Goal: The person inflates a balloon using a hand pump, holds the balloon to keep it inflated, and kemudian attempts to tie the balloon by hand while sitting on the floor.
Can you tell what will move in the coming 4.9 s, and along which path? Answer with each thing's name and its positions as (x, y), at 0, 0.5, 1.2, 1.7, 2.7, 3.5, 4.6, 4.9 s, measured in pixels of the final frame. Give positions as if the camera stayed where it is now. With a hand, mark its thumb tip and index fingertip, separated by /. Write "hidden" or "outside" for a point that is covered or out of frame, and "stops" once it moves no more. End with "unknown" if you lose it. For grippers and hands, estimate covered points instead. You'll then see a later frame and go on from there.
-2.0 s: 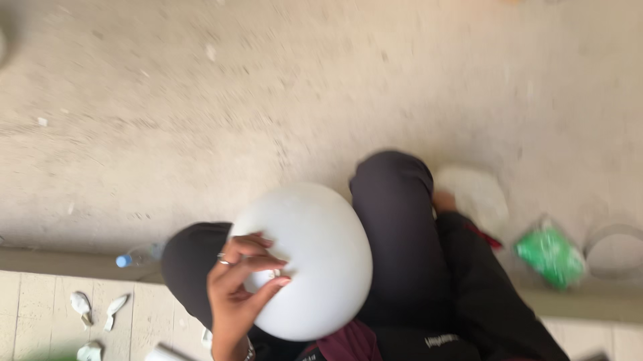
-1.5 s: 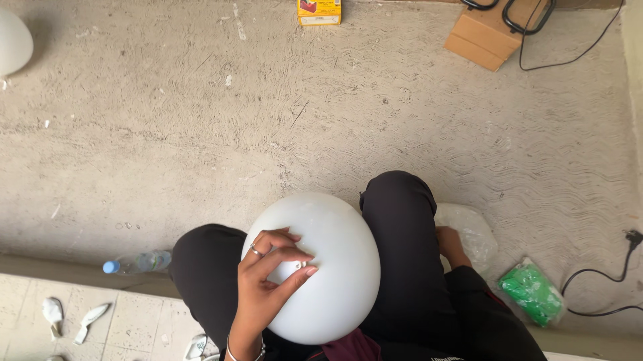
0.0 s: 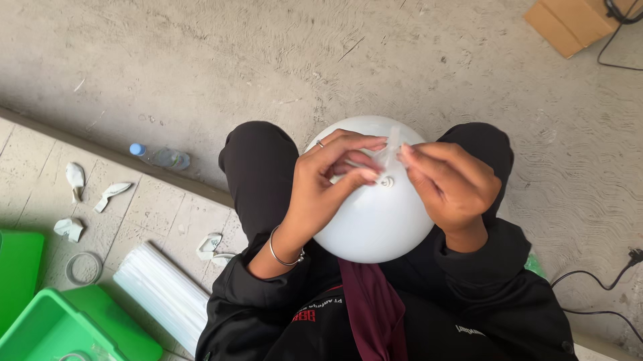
small clear plastic balloon cup: (390, 148) (367, 166) (387, 183) (388, 185) (388, 201) (392, 216) (379, 196) (377, 196)
left hand: (374, 168)/(377, 143) (367, 173)/(361, 162) (388, 192)/(376, 182) (388, 193)/(380, 183) (396, 222)/(388, 189) (398, 242)/(393, 199) (391, 208)/(371, 181) (391, 208)/(367, 184)
right hand: (404, 153)/(408, 146) (381, 188)/(385, 176) (400, 193)/(410, 187) (404, 193)/(411, 189) (404, 194)/(412, 187) (408, 211)/(415, 215) (385, 186)/(395, 180) (384, 185)/(397, 181)

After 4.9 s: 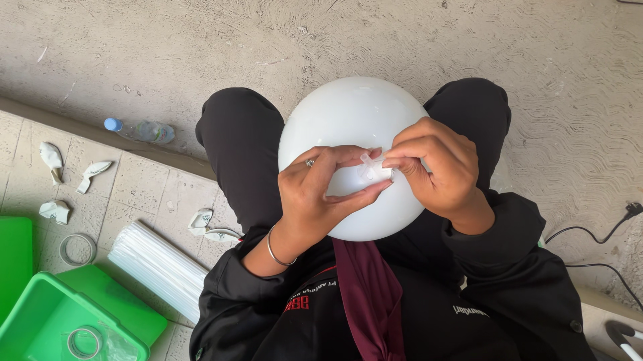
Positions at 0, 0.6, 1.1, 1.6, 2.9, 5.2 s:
small clear plastic balloon cup: (373, 168) (388, 174) (386, 170) (391, 171) hidden hidden
left hand: (388, 181)/(361, 156) (400, 190)/(389, 166) (381, 195)/(378, 152) (377, 187)/(378, 165) (315, 355)/(365, 344) (229, 256)/(224, 265)
right hand: (380, 156)/(395, 151) (397, 164)/(410, 164) (413, 168)/(426, 163) (391, 183)/(403, 158) (357, 133)/(359, 121) unknown

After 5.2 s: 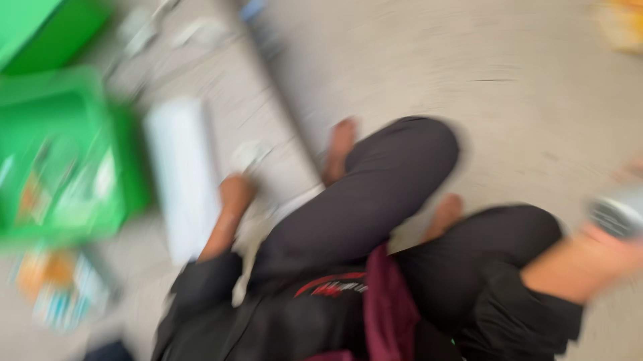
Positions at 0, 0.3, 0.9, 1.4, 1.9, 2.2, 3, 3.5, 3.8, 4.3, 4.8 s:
white balloon with green print: hidden (319, 119) (615, 121) (631, 111) outside outside outside outside (590, 67) (619, 87) (639, 98)
left hand: (257, 181)/(246, 183) (307, 129)/(302, 118) (599, 105)/(579, 108) (605, 87)/(595, 86) (628, 100)/(642, 38) (605, 160)/outside (640, 203)/outside (594, 172)/(593, 165) (590, 78)/(602, 86) (605, 75)/(609, 91) (618, 87)/(621, 107)

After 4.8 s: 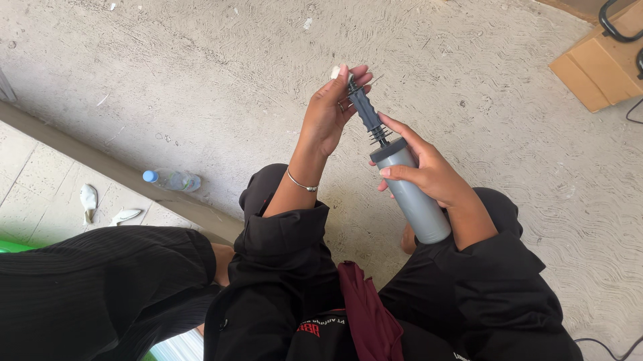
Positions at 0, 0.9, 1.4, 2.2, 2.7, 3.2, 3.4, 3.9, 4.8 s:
gray and black hand pump: (404, 178) (403, 177) (361, 172) (372, 207) (384, 224) (381, 227) (396, 230) (401, 239) (405, 239)
white balloon with green print: (339, 74) (339, 74) (295, 73) (350, 84) (375, 119) (351, 114) (362, 116) (339, 128) (332, 152)
left hand: (342, 68)/(365, 71) (349, 78)/(365, 76) (304, 72)/(311, 81) (348, 96)/(346, 106) (369, 136)/(367, 146) (356, 133)/(388, 130) (374, 148)/(397, 130) (348, 142)/(364, 106) (375, 201)/(371, 119)
right hand: (384, 174)/(380, 115) (381, 171)/(379, 115) (352, 188)/(358, 119) (370, 202)/(378, 170) (381, 219)/(390, 191) (369, 250)/(395, 200) (380, 252)/(417, 206) (384, 257)/(421, 214) (398, 252)/(431, 225)

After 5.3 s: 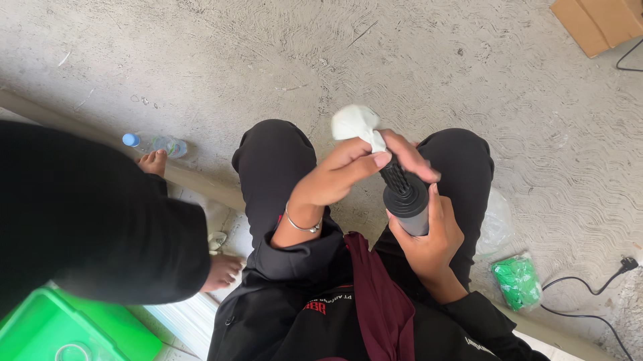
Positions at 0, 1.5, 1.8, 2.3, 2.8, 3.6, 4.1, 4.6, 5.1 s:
gray and black hand pump: (408, 203) (371, 188) (383, 206) (386, 197) (386, 199) (402, 211) (408, 206) (399, 205) (400, 202)
white balloon with green print: (355, 124) (333, 85) (345, 116) (356, 124) (365, 137) (348, 122) (362, 132) (370, 138) (398, 138)
left hand: (388, 159)/(408, 168) (342, 91)/(334, 107) (355, 126)/(350, 133) (366, 130)/(360, 136) (372, 138)/(364, 145) (369, 126)/(362, 132) (381, 138)/(373, 145) (387, 144)/(379, 152) (389, 139)/(380, 150)
right hand: (392, 211)/(434, 183) (375, 210)/(380, 167) (389, 208)/(378, 203) (393, 195)/(378, 203) (394, 192)/(379, 200) (407, 199)/(386, 207) (410, 197)/(390, 206) (400, 197)/(384, 205) (406, 193)/(388, 202)

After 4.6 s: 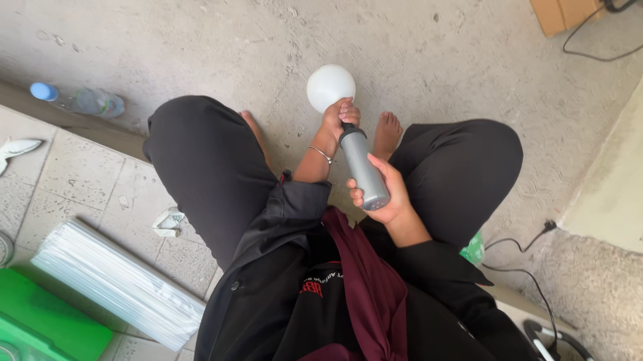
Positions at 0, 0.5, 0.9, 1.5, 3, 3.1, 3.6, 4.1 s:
gray and black hand pump: (362, 163) (364, 160) (371, 158) (368, 166) (387, 183) (388, 187) (377, 181) (334, 168)
white balloon with green print: (331, 88) (361, 91) (338, 70) (347, 68) (303, 61) (306, 63) (309, 61) (309, 56)
left hand: (348, 96)/(339, 104) (352, 91)/(342, 102) (352, 83)/(342, 93) (352, 77)/(342, 90) (335, 70)/(329, 78) (335, 70)/(329, 80) (338, 78)/(329, 89) (321, 82)/(311, 90)
right hand: (372, 158)/(354, 166) (378, 155)/(359, 163) (388, 151)/(365, 160) (388, 167)/(364, 175) (396, 171)/(370, 180) (398, 177)/(371, 185) (391, 172)/(365, 180) (364, 165)/(338, 175)

